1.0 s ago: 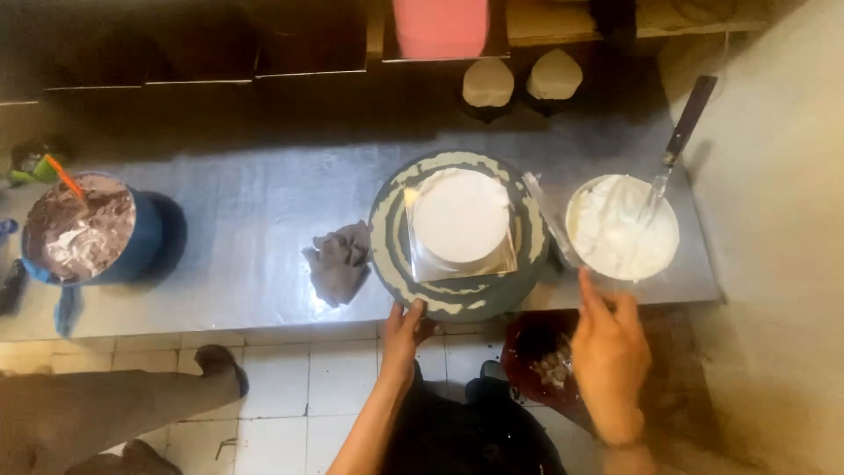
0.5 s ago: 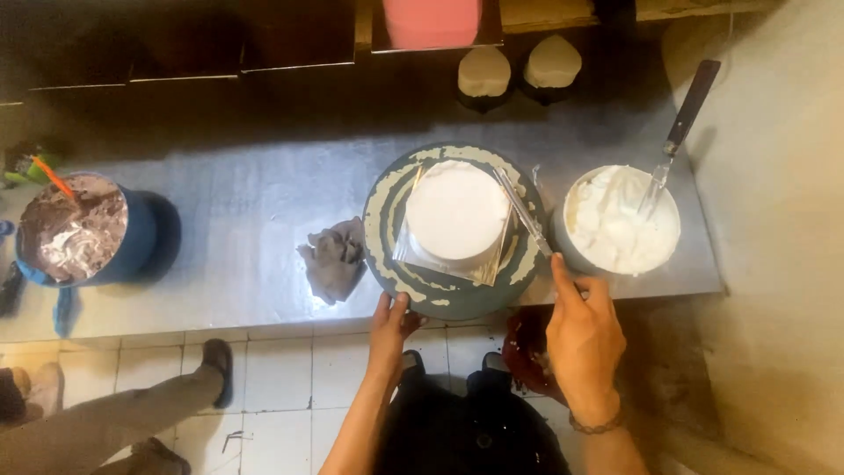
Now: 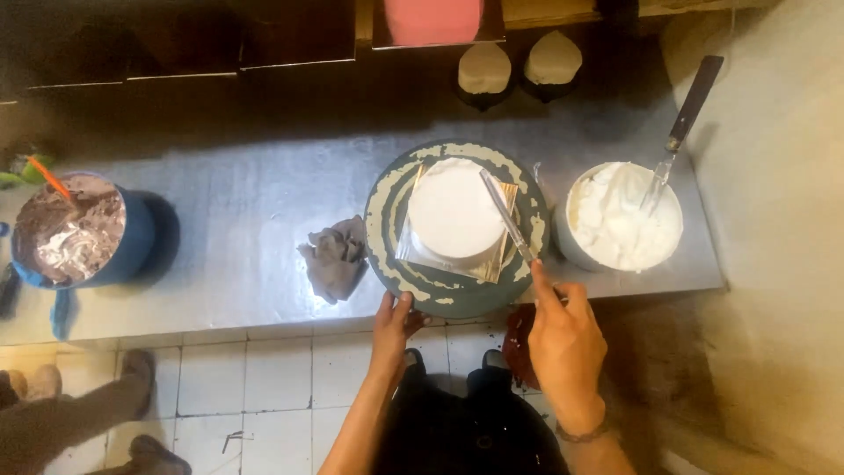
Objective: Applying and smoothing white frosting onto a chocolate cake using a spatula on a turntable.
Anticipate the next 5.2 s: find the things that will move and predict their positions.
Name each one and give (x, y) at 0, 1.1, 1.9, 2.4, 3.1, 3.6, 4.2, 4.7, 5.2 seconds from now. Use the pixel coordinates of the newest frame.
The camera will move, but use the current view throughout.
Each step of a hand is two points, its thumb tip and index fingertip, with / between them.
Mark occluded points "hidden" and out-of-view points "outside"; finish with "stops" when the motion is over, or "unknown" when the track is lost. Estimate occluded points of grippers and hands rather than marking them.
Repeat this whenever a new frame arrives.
metal frosting spatula: (517, 237) (649, 263) (616, 291) (538, 232) (502, 255) (623, 329) (673, 339) (659, 312) (542, 232)
left hand: (406, 293)/(408, 283) (404, 297)/(423, 294) (393, 285)/(400, 275) (398, 286)/(403, 275) (402, 286)/(410, 277) (387, 296)/(403, 287) (392, 292)/(411, 289) (396, 280)/(396, 268) (395, 285)/(399, 272)
right hand: (542, 304)/(535, 263) (646, 338)/(660, 296) (620, 354)/(630, 315) (560, 307)/(558, 267) (539, 323)/(535, 283) (639, 373)/(645, 351) (689, 433)/(694, 374) (655, 377)/(661, 344) (566, 299)/(563, 260)

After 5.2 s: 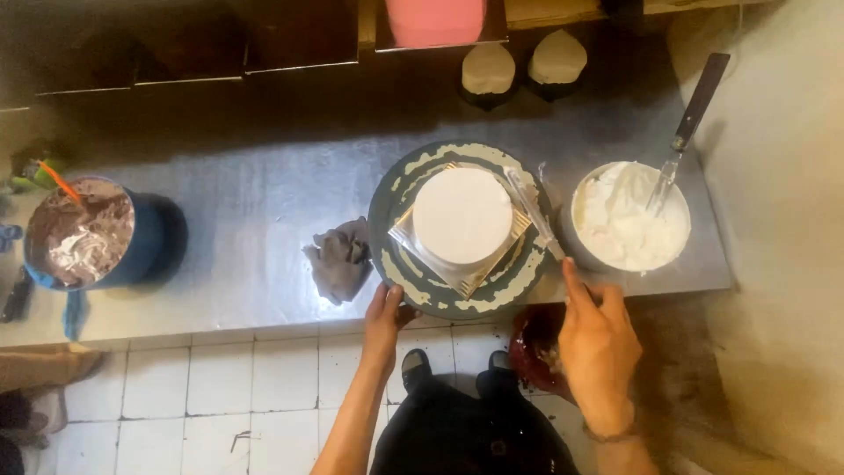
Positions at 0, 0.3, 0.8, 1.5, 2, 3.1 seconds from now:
metal frosting spatula: (545, 232) (535, 240) (497, 269) (634, 252) (645, 321) (530, 230)
worn green turntable with white frosted cake: (460, 231) (461, 231) (463, 231) (460, 216) (440, 183) (449, 217)
left hand: (396, 286)/(402, 273) (396, 286)/(403, 273) (395, 286)/(403, 274) (449, 342)/(459, 327) (386, 255)/(396, 249) (387, 274)/(392, 262)
right hand: (569, 301)/(566, 261) (560, 310)/(555, 270) (545, 331)/(539, 291) (627, 311)/(648, 285) (644, 403)/(659, 365) (553, 306)/(551, 267)

